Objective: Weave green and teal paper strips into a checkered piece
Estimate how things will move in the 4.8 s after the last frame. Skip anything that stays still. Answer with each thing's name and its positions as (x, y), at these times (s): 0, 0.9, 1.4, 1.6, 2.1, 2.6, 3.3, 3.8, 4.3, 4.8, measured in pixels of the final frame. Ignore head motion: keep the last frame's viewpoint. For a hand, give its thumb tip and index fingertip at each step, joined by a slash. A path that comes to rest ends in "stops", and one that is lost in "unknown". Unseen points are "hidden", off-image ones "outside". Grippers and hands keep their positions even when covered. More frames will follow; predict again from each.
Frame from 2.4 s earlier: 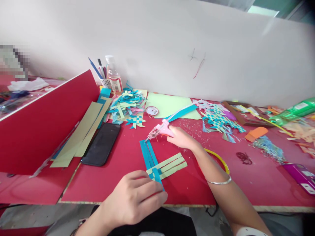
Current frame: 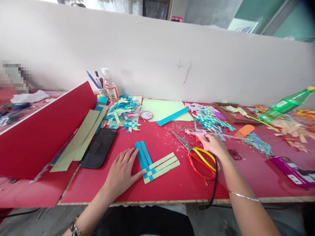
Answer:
left hand: (144, 170)/(138, 150) (144, 171)/(137, 152) (144, 170)/(137, 152) (144, 170)/(137, 153) (144, 171)/(137, 152) (144, 170)/(137, 152) (144, 167)/(140, 145) (140, 156)/(142, 148) stops
right hand: (200, 138)/(203, 139) (156, 161)/(142, 156) (152, 160)/(142, 156) (152, 160)/(142, 156) (152, 158)/(142, 155) (148, 154)/(140, 151) (153, 149)/(145, 147) (153, 150)/(145, 146) (154, 149)/(144, 145) (153, 149)/(143, 144)

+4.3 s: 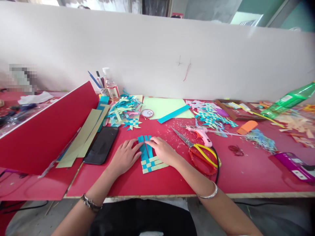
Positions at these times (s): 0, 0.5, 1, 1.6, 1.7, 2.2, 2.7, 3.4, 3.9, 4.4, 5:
green and teal woven paper piece: (150, 160) (150, 160) (149, 160) (150, 159) (150, 159) (150, 160) (150, 159) (149, 159) (150, 156) (149, 153) (144, 144)
left hand: (141, 152)/(144, 142) (141, 152)/(143, 143) (142, 154)/(145, 145) (137, 157)/(147, 158) (137, 157)/(147, 159) (139, 157)/(147, 160) (139, 157)/(146, 158) (146, 174)/(145, 160) (143, 164)/(142, 164) (138, 156)/(137, 156) (137, 144)/(136, 144)
right hand: (155, 146)/(146, 142) (154, 146)/(144, 141) (153, 146)/(143, 143) (154, 145)/(144, 143) (154, 145)/(144, 143) (154, 145)/(144, 143) (154, 145)/(143, 143) (163, 137)/(155, 136) (166, 136)/(159, 135) (159, 144)/(155, 145) (183, 123)/(171, 129)

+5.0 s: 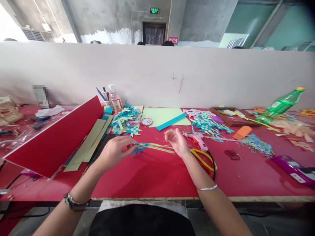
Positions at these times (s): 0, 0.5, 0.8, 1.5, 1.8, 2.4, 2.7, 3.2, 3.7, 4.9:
green and teal woven paper piece: (142, 147) (138, 149) (138, 153) (135, 147) (131, 137) (141, 138) (140, 139) (140, 140) (138, 139) (140, 163)
left hand: (136, 146)/(136, 147) (133, 144)/(130, 142) (128, 152)/(128, 145) (134, 141)/(132, 135) (129, 133)/(129, 125) (141, 139)/(140, 137) (141, 140)/(140, 142) (140, 139)/(139, 141) (136, 136)/(132, 142) (137, 159)/(139, 153)
right hand: (176, 128)/(166, 134) (173, 129)/(168, 134) (158, 143)/(155, 143) (147, 144)/(147, 145) (155, 131)/(155, 136) (145, 140)/(144, 136) (145, 140)/(145, 142) (145, 142)/(145, 144) (144, 143)/(143, 146) (154, 149)/(155, 147)

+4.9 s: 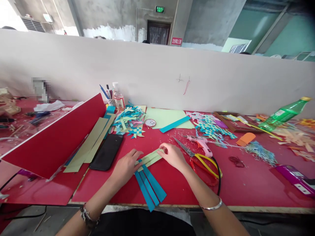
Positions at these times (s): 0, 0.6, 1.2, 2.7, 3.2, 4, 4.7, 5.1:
pink hot glue gun: (202, 142) (202, 142) (202, 142) (201, 141) (205, 137) (165, 153) stops
left hand: (141, 162)/(143, 156) (147, 165)/(144, 160) (144, 159)/(141, 164) (143, 158)/(145, 162) (141, 161)/(138, 170) (138, 159)/(136, 170) stops
right hand: (159, 152)/(160, 151) (156, 144)/(159, 149) (173, 156)/(165, 152) (194, 144)/(194, 140) (206, 141)/(208, 138) (167, 163)/(171, 153) (169, 162)/(169, 154) (171, 160)/(172, 152)

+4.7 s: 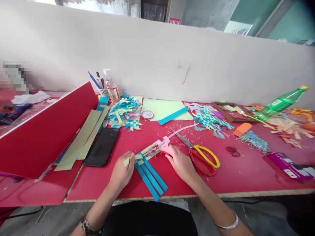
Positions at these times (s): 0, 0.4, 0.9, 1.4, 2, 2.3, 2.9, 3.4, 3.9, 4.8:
pink hot glue gun: (163, 146) (165, 145) (165, 144) (163, 146) (164, 145) (166, 144) (171, 141) (175, 139) (179, 136) (167, 142)
right hand: (168, 155)/(168, 147) (170, 153)/(170, 145) (170, 152)/(169, 145) (165, 157)/(168, 144) (169, 154)/(168, 145) (171, 153)/(171, 144) (177, 150)/(176, 142) (182, 147)/(180, 140) (186, 145)/(184, 138) (170, 152)/(171, 142)

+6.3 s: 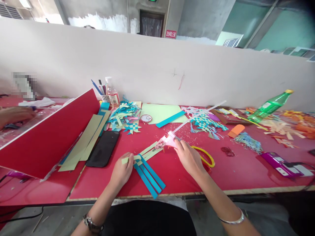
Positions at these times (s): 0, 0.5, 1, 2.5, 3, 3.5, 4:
pink hot glue gun: (169, 140) (170, 138) (169, 136) (161, 145) (164, 144) (166, 142) (170, 141)
right hand: (178, 148)/(175, 140) (175, 148)/(175, 139) (171, 147)/(175, 138) (167, 153)/(165, 146) (168, 154)/(168, 145) (169, 153)/(170, 143) (174, 151)/(173, 142)

